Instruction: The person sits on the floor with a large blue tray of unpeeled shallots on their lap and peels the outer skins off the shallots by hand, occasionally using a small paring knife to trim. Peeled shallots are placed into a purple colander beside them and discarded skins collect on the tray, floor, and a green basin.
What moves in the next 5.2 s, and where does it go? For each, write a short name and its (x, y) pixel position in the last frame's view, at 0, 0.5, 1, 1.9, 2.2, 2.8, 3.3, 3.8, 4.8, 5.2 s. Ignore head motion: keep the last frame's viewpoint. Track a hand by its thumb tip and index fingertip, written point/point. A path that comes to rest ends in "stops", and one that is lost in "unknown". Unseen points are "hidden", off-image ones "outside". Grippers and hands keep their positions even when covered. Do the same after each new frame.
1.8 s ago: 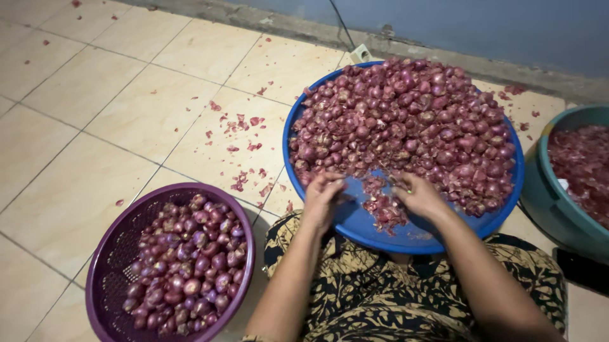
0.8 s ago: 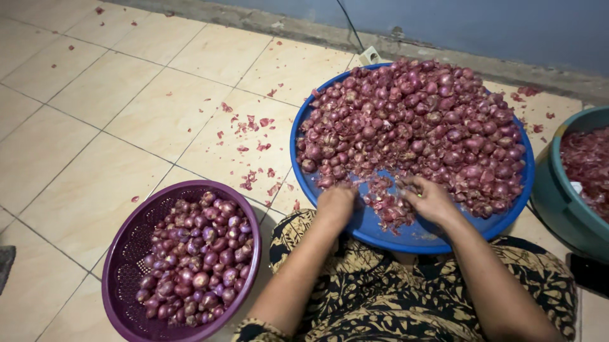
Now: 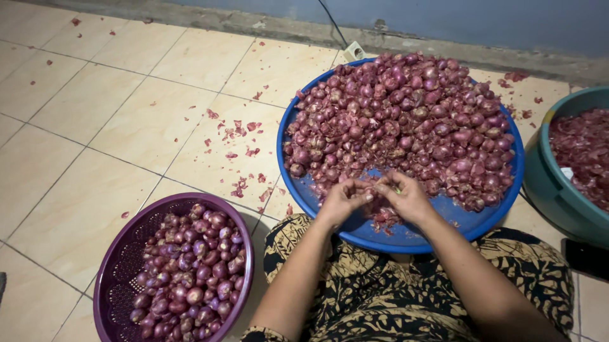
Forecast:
green-handled paring knife: (388, 186) (371, 192) (379, 190) (374, 193) (381, 191) (374, 192) stops
left hand: (370, 195)/(369, 188) (365, 196)/(361, 192) (366, 198)/(362, 187) (365, 198)/(361, 184) (364, 195)/(358, 183) stops
right hand: (377, 185)/(375, 181) (377, 198)/(373, 184) (385, 193)/(381, 178) (379, 202)/(371, 186) (385, 196)/(377, 180) (377, 205)/(370, 185) (382, 204)/(374, 186) (381, 199)/(370, 186) stops

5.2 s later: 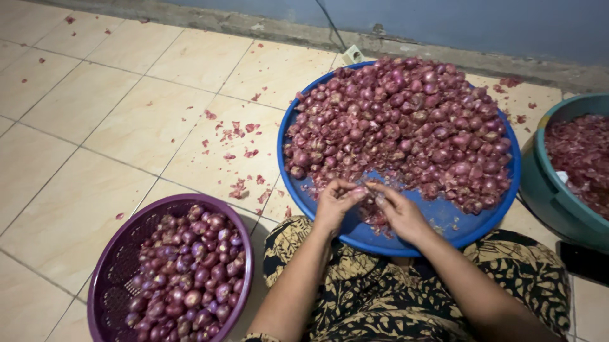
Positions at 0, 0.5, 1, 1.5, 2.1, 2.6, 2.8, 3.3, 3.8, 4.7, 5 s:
green-handled paring knife: (372, 193) (392, 184) (328, 164) (307, 171) (361, 188) (356, 181) (360, 183) (347, 179) (346, 185) (363, 192) (361, 193)
small purple shallot: hidden hidden hidden (384, 192) (374, 197) (375, 194) (376, 201) (372, 200) (372, 198) (357, 197) (357, 197)
left hand: (360, 194)/(354, 186) (244, 212)/(220, 201) (336, 189)/(337, 185) (317, 189)/(319, 187) (368, 198)/(363, 189) (364, 199)/(363, 192) (366, 202)/(365, 194) (364, 204)/(362, 195) (364, 204)/(361, 196) (356, 197)/(354, 193) (355, 198)/(354, 192)
right hand: (379, 203)/(373, 187) (388, 189)/(383, 173) (401, 173)/(402, 154) (384, 196)/(378, 189) (377, 200)/(372, 189) (380, 199)/(377, 178) (377, 204)/(377, 177) (377, 199)/(376, 177) (375, 197)/(374, 177) (370, 201)/(364, 185) (368, 199)/(366, 187)

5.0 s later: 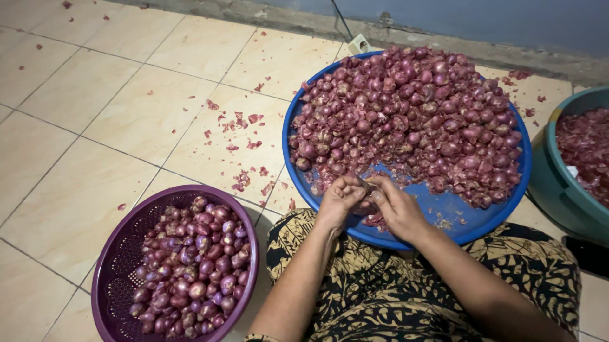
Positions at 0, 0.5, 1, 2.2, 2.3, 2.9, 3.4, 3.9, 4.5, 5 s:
green-handled paring knife: (367, 185) (378, 183) (394, 182) (310, 163) (310, 164) (344, 169) (333, 169) (335, 167) (343, 165) (343, 165)
small purple shallot: (363, 190) (368, 190) (309, 196) hidden hidden hidden hidden hidden hidden hidden
handful of shallot skins: (376, 220) (376, 220) (376, 220) (347, 206) (357, 209) (423, 185) outside hidden hidden hidden
left hand: (361, 190)/(360, 185) (366, 194)/(365, 188) (320, 193)/(316, 186) (323, 176)/(323, 173) (322, 176)/(321, 172) (348, 177)/(344, 169) (339, 180)/(336, 174) (341, 178)/(337, 173) (348, 176)/(348, 177) (349, 176)/(346, 178)
right hand: (375, 192)/(372, 180) (377, 185)/(371, 182) (396, 178)/(388, 168) (337, 204)/(330, 189) (342, 204)/(333, 185) (420, 186)/(420, 178) (585, 166)/outside (377, 201)/(373, 179) (389, 207)/(385, 181) (367, 216)/(362, 190)

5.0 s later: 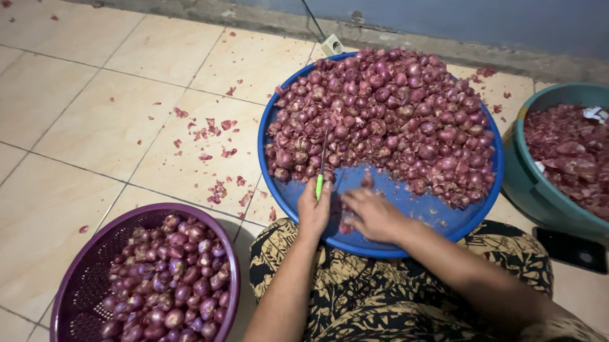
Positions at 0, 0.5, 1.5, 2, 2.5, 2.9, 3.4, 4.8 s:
green-handled paring knife: (322, 171) (322, 173) (345, 178) (336, 174) (342, 181) (339, 183) (387, 181) (365, 194)
small reddish shallot: hidden hidden (355, 194) (353, 193) (355, 196) (352, 194) (340, 191) (344, 194)
left hand: (328, 183)/(326, 184) (329, 184)/(327, 183) (349, 192)/(350, 188) (347, 197)/(345, 185) (351, 202)/(350, 190) (352, 204)/(348, 191) (345, 196)/(342, 182) (348, 199)/(340, 187)
right hand: (349, 221)/(343, 195) (387, 203)/(377, 184) (354, 202)/(355, 190) (359, 199)/(357, 184) (358, 197)/(358, 193) (357, 195)/(356, 182) (380, 164)/(374, 149) (363, 194)/(355, 182)

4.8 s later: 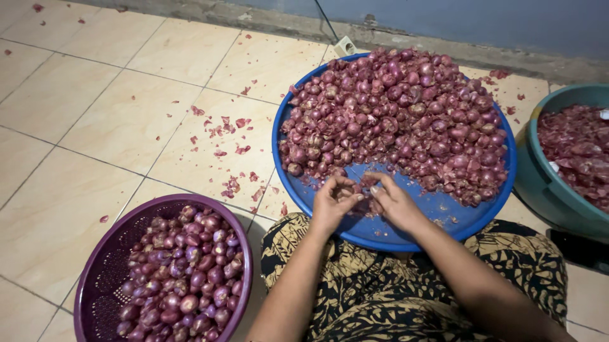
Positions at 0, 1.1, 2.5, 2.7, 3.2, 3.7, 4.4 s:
green-handled paring knife: (376, 191) (356, 188) (361, 187) (360, 185) (363, 188) (362, 186) hidden
right hand: (374, 191)/(366, 179) (366, 200)/(361, 184) (371, 196)/(363, 188) (370, 192)/(359, 184) (368, 197)/(363, 182) (376, 195)/(364, 185) (474, 167)/(479, 161)

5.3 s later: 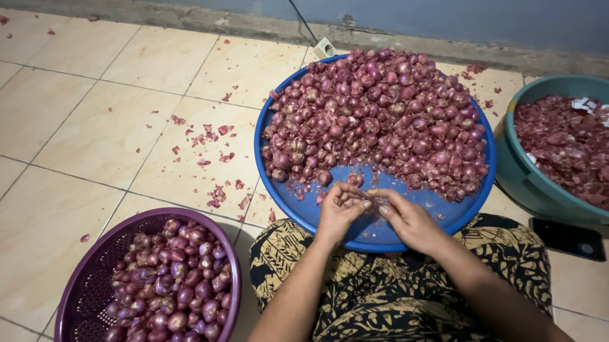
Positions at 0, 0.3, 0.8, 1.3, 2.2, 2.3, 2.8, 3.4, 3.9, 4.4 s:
green-handled paring knife: (373, 199) (375, 192) (380, 198) (379, 200) (390, 188) (393, 164) (359, 179) (373, 180) (351, 189) (347, 185)
small purple shallot: (324, 178) (324, 178) (324, 178) (324, 178) (324, 178) (328, 180) (346, 183) (344, 185) (343, 186) (341, 189)
left hand: (366, 202)/(356, 192) (362, 204)/(354, 189) (362, 204)/(358, 193) (364, 204)/(359, 194) (355, 194)/(354, 188) (341, 180)/(340, 178) (344, 185)/(341, 178) (347, 190)/(349, 181) (343, 192)/(339, 181) (346, 191)/(339, 186)
right hand: (381, 208)/(373, 191) (387, 202)/(378, 190) (388, 206)/(379, 190) (386, 207)/(376, 190) (378, 169)/(377, 150) (380, 171)/(381, 155) (352, 187)/(354, 171) (368, 188)/(368, 172) (355, 197)/(354, 180) (355, 195)/(354, 181)

